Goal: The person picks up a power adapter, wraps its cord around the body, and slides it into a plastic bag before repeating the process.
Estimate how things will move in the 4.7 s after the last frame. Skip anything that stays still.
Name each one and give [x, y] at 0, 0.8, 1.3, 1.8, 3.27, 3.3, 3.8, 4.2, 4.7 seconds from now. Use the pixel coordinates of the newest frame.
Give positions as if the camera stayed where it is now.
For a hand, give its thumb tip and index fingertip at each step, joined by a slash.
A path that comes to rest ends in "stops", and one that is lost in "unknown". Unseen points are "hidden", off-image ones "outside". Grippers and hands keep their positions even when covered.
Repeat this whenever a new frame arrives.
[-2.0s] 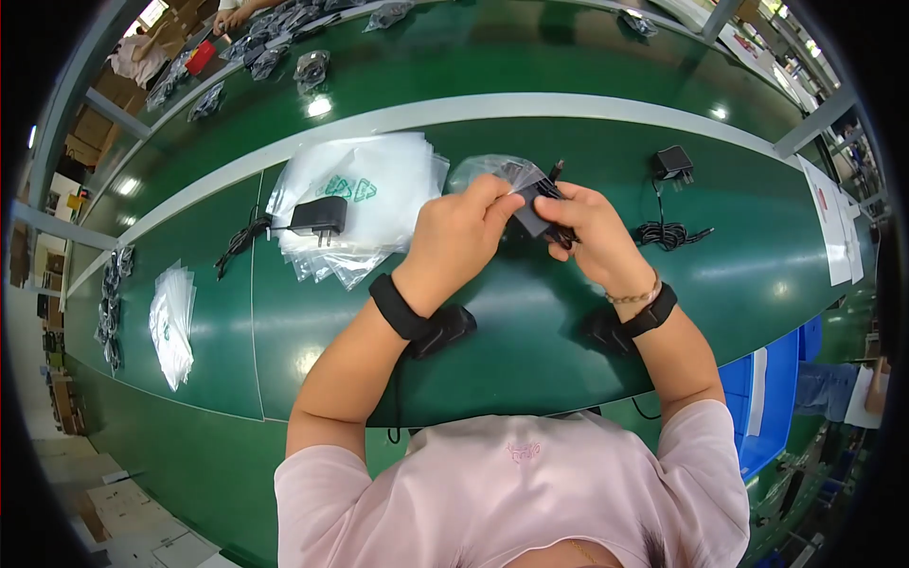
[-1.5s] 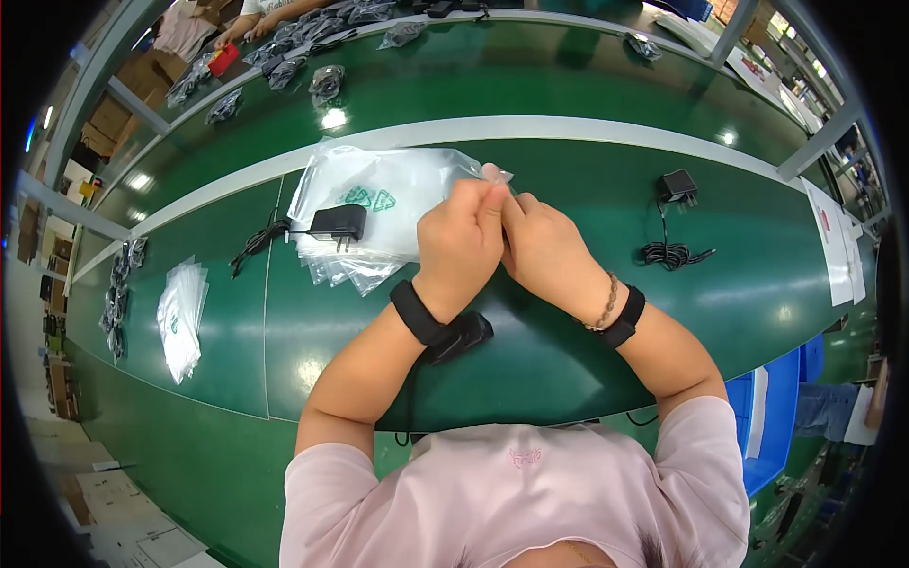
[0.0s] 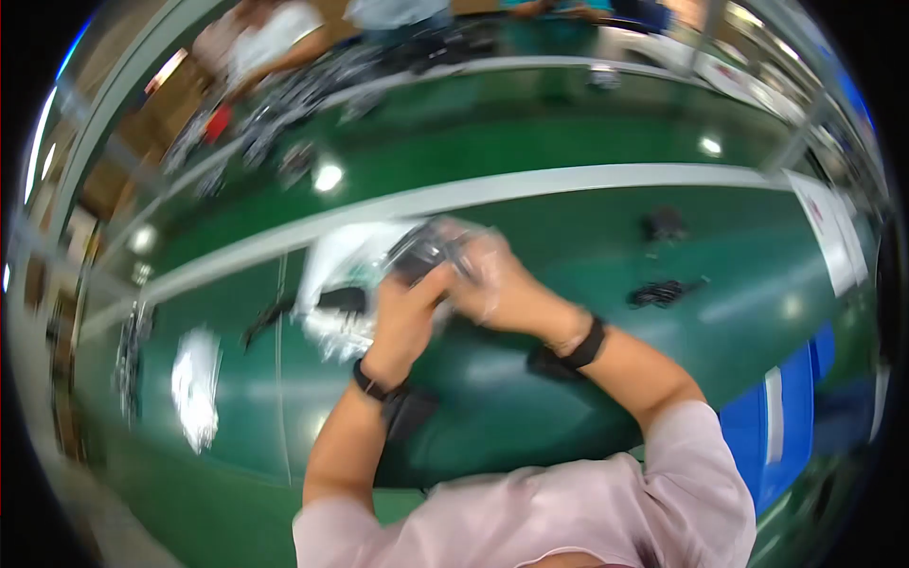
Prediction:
black power adapter with cord: [426, 256] [393, 279] [398, 273] [439, 271] [452, 294] [450, 294] [440, 291] [433, 281] [433, 127]
clear plastic bag: [443, 258] [416, 281] [452, 263] [471, 241] [449, 276] [447, 276] [442, 286] [429, 278] [428, 129]
left hand: [440, 268]/[439, 248] [374, 268]/[389, 251] [369, 263]/[383, 248] [439, 270]/[438, 249] [441, 272]/[454, 275] [438, 275]/[452, 278] [431, 264]/[435, 252] [422, 260]/[420, 256] [467, 298]/[468, 291]
right hand: [442, 281]/[434, 248] [427, 284]/[412, 225] [503, 206]/[505, 190] [475, 271]/[440, 238] [471, 258]/[451, 258] [473, 254]/[453, 259] [484, 254]/[483, 275] [478, 238]/[457, 233] [452, 127]/[441, 115]

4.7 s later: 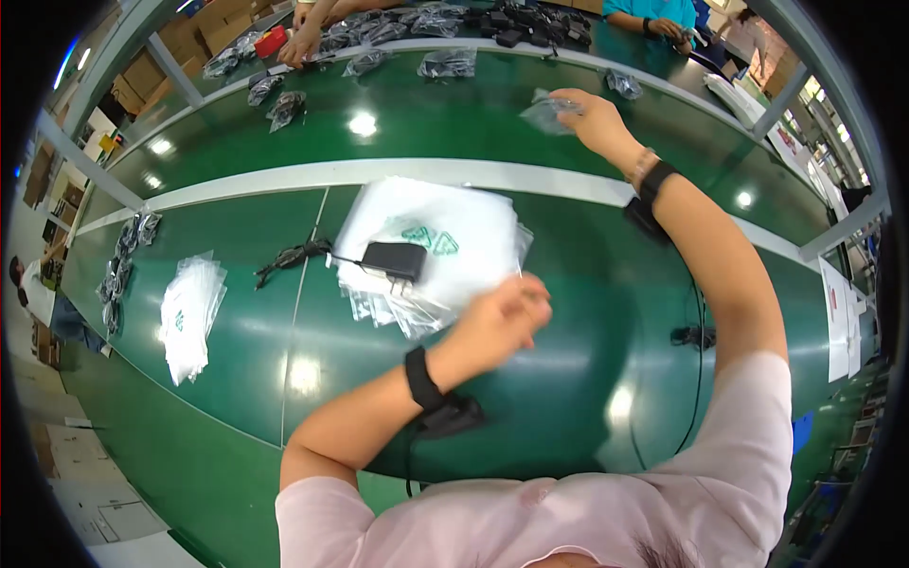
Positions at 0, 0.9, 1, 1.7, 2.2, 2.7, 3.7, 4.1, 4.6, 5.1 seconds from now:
black power adapter with cord: [554, 112] [549, 93] stops
clear plastic bag: [548, 112] [549, 93] stops
black power adapter with cord: [713, 274] [713, 274] [701, 268] [589, 257] [379, 179] [550, 208] [522, 191] [566, 193] [595, 197] [631, 205]
left hand: [532, 304]/[532, 295] [594, 337]/[582, 354] [669, 386]/[635, 405] [624, 240]/[596, 176] [399, 178]/[386, 78] [555, 193]/[546, 154] [573, 216]/[536, 121] [580, 195]/[551, 137] [595, 196]/[580, 151] [625, 199]/[609, 159]
right hand: [555, 117]/[547, 100] [694, 281]/[707, 254] [692, 281]/[706, 256] [629, 307]/[644, 216] [556, 256]/[526, 221] [585, 188]/[577, 154] [570, 211]/[535, 206] [598, 207]/[565, 188] [630, 212]/[592, 165] [629, 226]/[612, 161]

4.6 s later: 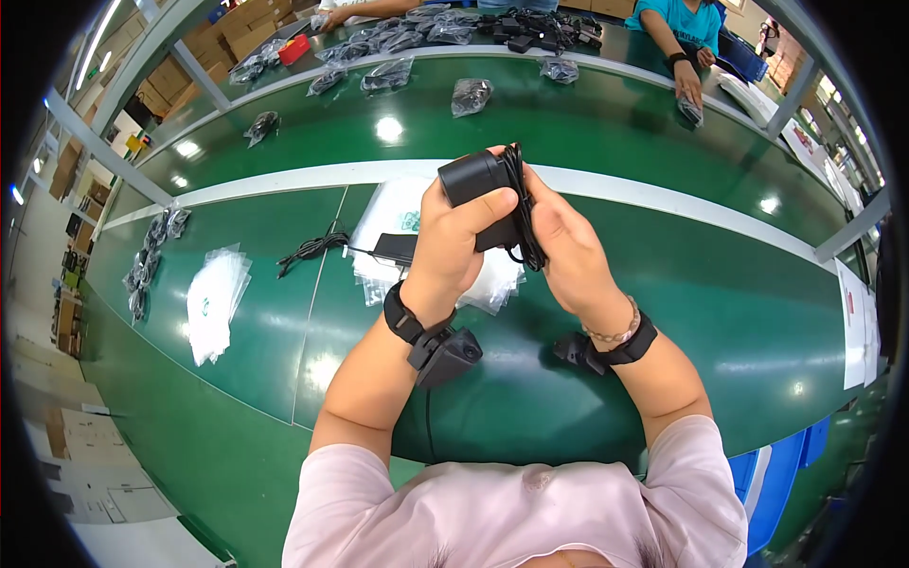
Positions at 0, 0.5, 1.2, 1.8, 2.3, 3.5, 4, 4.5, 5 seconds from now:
black power adapter with cord: [487, 196] [514, 198] [669, 128] [643, 123] [610, 236] [582, 212] [511, 205] [474, 221] [459, 218]
clear plastic bag: hidden hidden [469, 239] [457, 244] [515, 256] [554, 193] [457, 178] [471, 206] [473, 216]
left hand: [507, 194]/[503, 154] [530, 194]/[529, 158] [491, 266]/[467, 259] [454, 221]/[427, 240] [589, 285]/[559, 276] [592, 267]/[588, 257] [526, 222]/[495, 173] [463, 215]/[467, 188] [494, 245]/[495, 214]
right hand: [538, 206]/[516, 165] [534, 218]/[528, 160] [695, 142]/[685, 104] [665, 138]/[662, 99] [633, 228]/[607, 221] [585, 240]/[588, 198] [511, 238]/[515, 176] [481, 243]/[490, 189] [507, 211]/[486, 188]

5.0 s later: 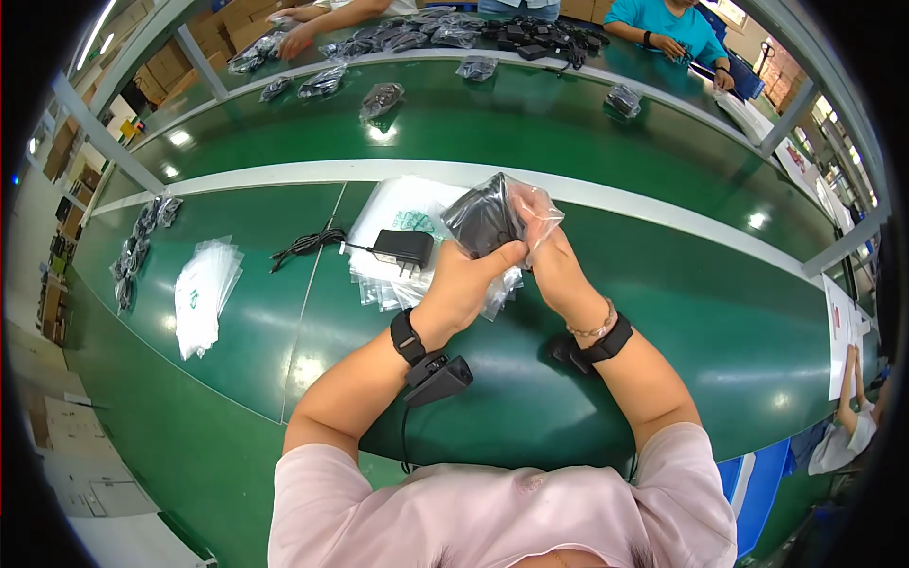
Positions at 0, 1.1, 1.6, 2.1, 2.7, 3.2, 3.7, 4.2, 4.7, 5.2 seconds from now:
black power adapter with cord: [484, 217] [463, 208] [462, 211] [448, 209] [426, 203] [439, 207] [453, 213] [457, 212] [490, 220] [455, 206]
clear plastic bag: [497, 216] [484, 201] [477, 210] [468, 208] [460, 195] [473, 199] [486, 204] [494, 202] [512, 222] [483, 205]
left hand: [518, 245]/[517, 215] [490, 228]/[485, 203] [490, 231]/[490, 214] [466, 213]/[475, 206] [449, 201]/[459, 197] [470, 223]/[469, 201] [487, 237]/[483, 208] [488, 236]/[481, 199] [506, 242]/[507, 217] [477, 217]/[481, 203]
right hand: [531, 213]/[509, 191] [510, 247]/[510, 206] [510, 246]/[497, 201] [503, 250]/[508, 238] [549, 205]/[549, 188] [508, 241]/[515, 210] [519, 230]/[507, 210] [546, 209]/[518, 200] [528, 235]/[523, 212] [531, 226]/[522, 227]

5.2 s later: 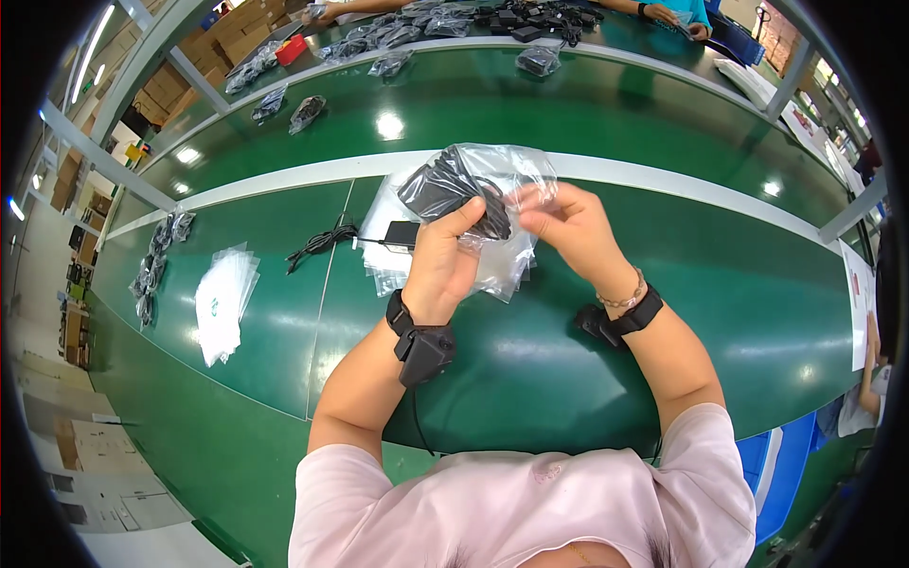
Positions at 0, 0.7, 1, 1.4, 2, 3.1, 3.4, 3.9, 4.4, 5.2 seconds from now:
black power adapter with cord: [449, 192] [472, 208] [510, 193] [500, 223] [511, 228] [571, 87] [576, 75] [583, 73] stops
clear plastic bag: [477, 187] [503, 195] [536, 173] [514, 196] [516, 198] [570, 83] [574, 73] [583, 73] stops
black power adapter with cord: [401, 236] [401, 236] [401, 236] [401, 236] [401, 236] [401, 236] [401, 236] [394, 236] [339, 159] [556, 161]
left hand: [479, 201]/[482, 187] [510, 224]/[497, 191] [504, 211]/[499, 180] [502, 207]/[505, 210] [484, 202]/[493, 206] [353, 246]/[354, 248] [334, 267]/[333, 269] [346, 267]/[335, 259] [437, 158]/[414, 106] [573, 165]/[544, 142]
right hand: [533, 205]/[525, 207] [532, 199]/[499, 180] [552, 187]/[541, 177] [528, 212]/[528, 206] [540, 194]/[515, 195] [593, 71]/[588, 63] [568, 88]/[574, 64] [421, 247]/[396, 208] [532, 212]/[463, 66] [596, 164]/[596, 113]

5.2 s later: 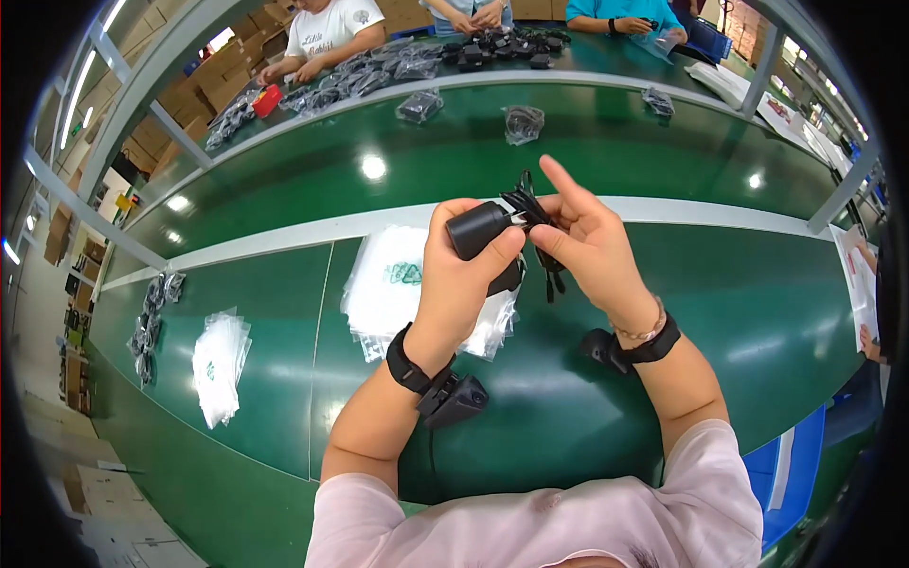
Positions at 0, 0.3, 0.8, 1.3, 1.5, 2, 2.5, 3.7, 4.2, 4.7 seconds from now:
black power adapter with cord: [493, 239] [495, 241] [515, 248] [445, 213] [493, 239] [526, 246] [535, 244] [538, 234] [609, 165] [569, 216]
left hand: [513, 235]/[486, 212] [520, 232]/[493, 209] [550, 258]/[518, 210] [505, 224]/[447, 175] [532, 249]/[480, 191] [558, 245]/[510, 200] [568, 247]/[525, 202] [538, 238]/[510, 207] [520, 339]/[501, 306] [415, 258]/[415, 269]
right hand: [539, 229]/[536, 172] [543, 262]/[534, 179] [548, 263]/[545, 177] [560, 263]/[547, 218] [555, 247]/[530, 247] [565, 247]/[537, 233] [576, 251]/[542, 247] [551, 251]/[561, 190] [614, 170]/[603, 153] [593, 200]/[561, 196]

